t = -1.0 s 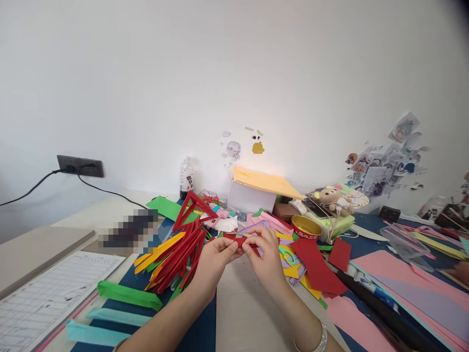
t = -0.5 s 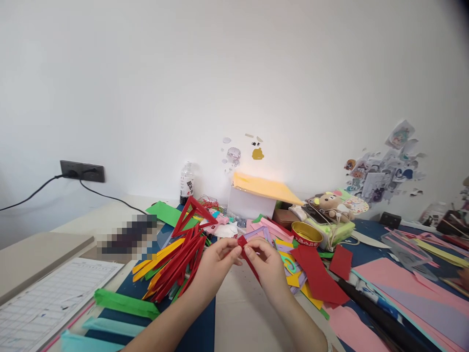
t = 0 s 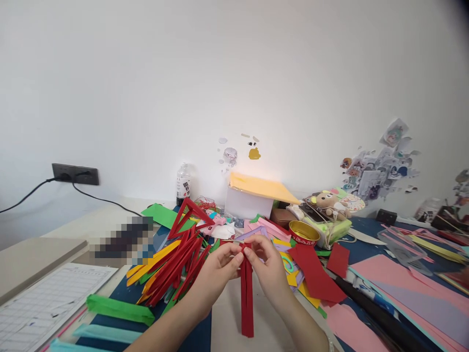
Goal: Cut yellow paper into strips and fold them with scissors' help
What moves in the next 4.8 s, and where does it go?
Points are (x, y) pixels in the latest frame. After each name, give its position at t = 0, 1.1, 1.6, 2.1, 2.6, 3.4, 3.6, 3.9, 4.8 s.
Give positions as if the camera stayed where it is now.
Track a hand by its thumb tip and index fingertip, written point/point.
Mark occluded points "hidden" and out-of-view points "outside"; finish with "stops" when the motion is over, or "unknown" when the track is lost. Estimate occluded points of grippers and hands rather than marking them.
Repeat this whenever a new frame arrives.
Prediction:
folded red paper strip: (247, 289) (226, 288) (233, 281) (222, 293) (226, 290) (235, 268) (238, 269) (236, 275) (247, 298)
left hand: (247, 252)/(244, 256) (245, 251)/(242, 258) (250, 258)/(242, 260) (248, 257)/(240, 258) (244, 252)/(243, 261) (239, 252)/(241, 264) (240, 254)/(242, 262) (240, 255)/(241, 267) (246, 257)/(241, 272)
right hand: (246, 248)/(244, 244) (246, 257)/(244, 253) (246, 257)/(247, 254) (244, 255)/(245, 248) (243, 251)/(243, 251) (244, 248)/(240, 255) (242, 250)/(240, 256) (244, 251)/(241, 256) (245, 248)/(242, 249)

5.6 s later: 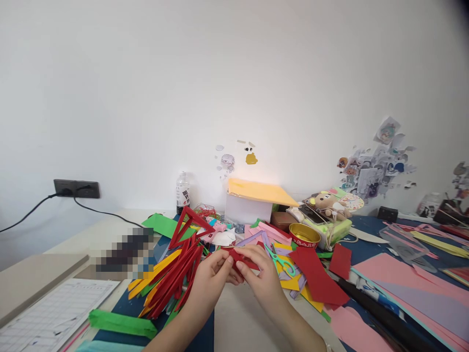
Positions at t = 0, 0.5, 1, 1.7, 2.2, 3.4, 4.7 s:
folded red paper strip: (245, 261) (251, 292) (240, 277) (250, 295) (250, 291) (244, 302) (247, 306)
left hand: (240, 256)/(237, 264) (238, 262)/(238, 277) (237, 262)/(238, 276) (234, 263)/(230, 286) (237, 261)/(232, 277) stops
right hand: (241, 261)/(233, 252) (242, 262)/(238, 262) (240, 268)/(233, 273) (235, 268)/(239, 278) (241, 259)/(242, 274) (239, 259)/(239, 271) (242, 270)/(232, 271)

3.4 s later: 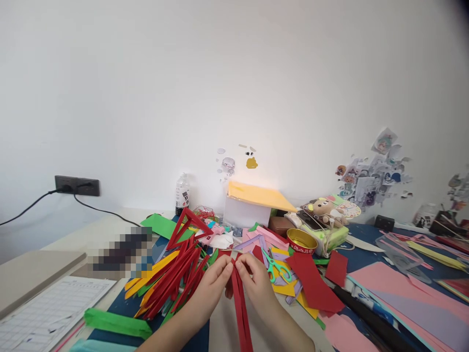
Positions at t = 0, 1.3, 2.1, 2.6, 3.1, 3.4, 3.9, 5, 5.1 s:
folded red paper strip: (240, 305) (243, 309) (248, 308) (246, 311) (247, 297) (241, 288) (242, 252) (243, 260) (244, 258)
left hand: (237, 263)/(233, 278) (236, 263)/(230, 278) (234, 267)/(232, 284) (234, 264)/(229, 282) (250, 278)/(244, 290) (244, 269)/(237, 281) (238, 265)/(233, 277) (236, 270)/(237, 271) (237, 270)/(238, 271)
right hand: (237, 262)/(236, 274) (239, 273)/(230, 274) (236, 267)/(238, 277) (238, 263)/(236, 276) (250, 252)/(248, 268) (242, 255)/(245, 265) (238, 269)/(233, 261) (238, 270)/(238, 274) (239, 270)/(239, 274)

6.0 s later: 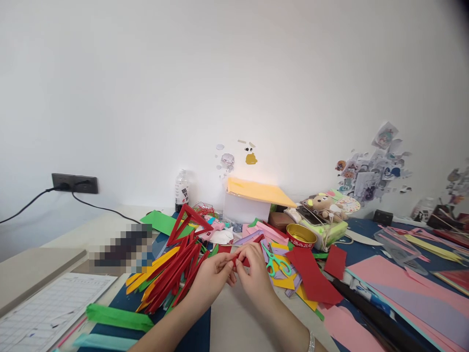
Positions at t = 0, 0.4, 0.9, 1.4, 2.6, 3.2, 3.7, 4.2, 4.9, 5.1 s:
folded red paper strip: (246, 253) (245, 258) (243, 259) (243, 259) (250, 293) (247, 295) (248, 304) (244, 302) (227, 296) (227, 298)
left hand: (239, 263)/(239, 262) (234, 264)/(238, 260) (232, 261)/(235, 248) (233, 257)/(230, 270) (237, 260)/(233, 273) (233, 261)/(231, 274) (233, 262)/(236, 276) (236, 262)/(241, 272) (241, 255)/(241, 262) (243, 258)/(240, 265)
right hand: (243, 263)/(242, 266) (239, 263)/(239, 260) (237, 260)/(239, 262) (238, 258)/(236, 265) (238, 264)/(239, 272) (237, 261)/(241, 271) (237, 261)/(240, 272) (238, 260)/(235, 258) stops

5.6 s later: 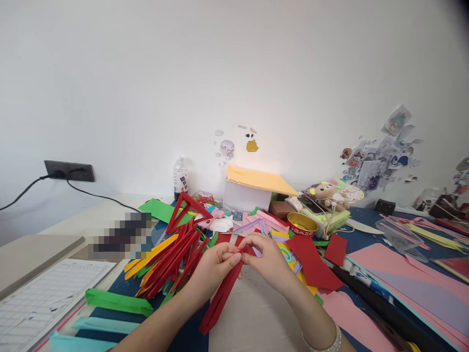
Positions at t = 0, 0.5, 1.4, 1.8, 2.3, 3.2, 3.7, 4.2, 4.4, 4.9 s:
folded red paper strip: (223, 290) (222, 292) (223, 289) (218, 288) (218, 290) (218, 291) (221, 286) (234, 252) (236, 251) (245, 257)
left hand: (245, 253)/(241, 258) (247, 255)/(242, 258) (244, 251)/(239, 255) (243, 248)/(240, 256) (242, 252)/(239, 260) (240, 252)/(236, 261) (237, 243)/(233, 256) (236, 243)/(231, 251) (238, 245)/(234, 252) (237, 244)/(234, 254)
right hand: (245, 256)/(239, 251) (245, 255)/(240, 252) (242, 247)/(237, 243) (244, 250)/(237, 250) (242, 251)/(242, 244) (240, 247)/(245, 258) (239, 242)/(236, 248) (239, 247)/(231, 245) (238, 248)/(229, 244) (236, 248)/(234, 250)

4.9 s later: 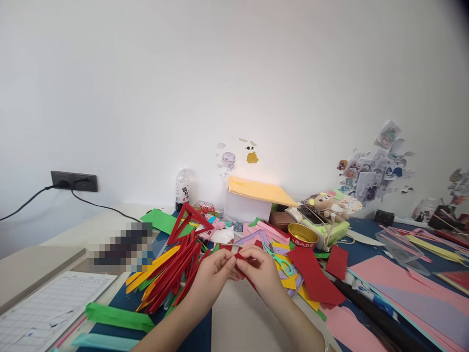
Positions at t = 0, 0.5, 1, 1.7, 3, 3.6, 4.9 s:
folded red paper strip: (248, 269) (240, 268) (239, 266) (246, 300) (242, 265) (241, 260) (244, 275)
left hand: (240, 255)/(237, 266) (240, 256)/(235, 268) (239, 259)/(236, 267) (234, 262)/(233, 272) (234, 252)/(231, 264) (237, 255)/(237, 264) (237, 258)/(237, 268)
right hand: (238, 259)/(237, 262) (242, 258)/(231, 257) (242, 259)/(233, 257) (239, 263)/(235, 270) (238, 262)/(230, 255) (240, 255)/(235, 257) (241, 257)/(240, 265)

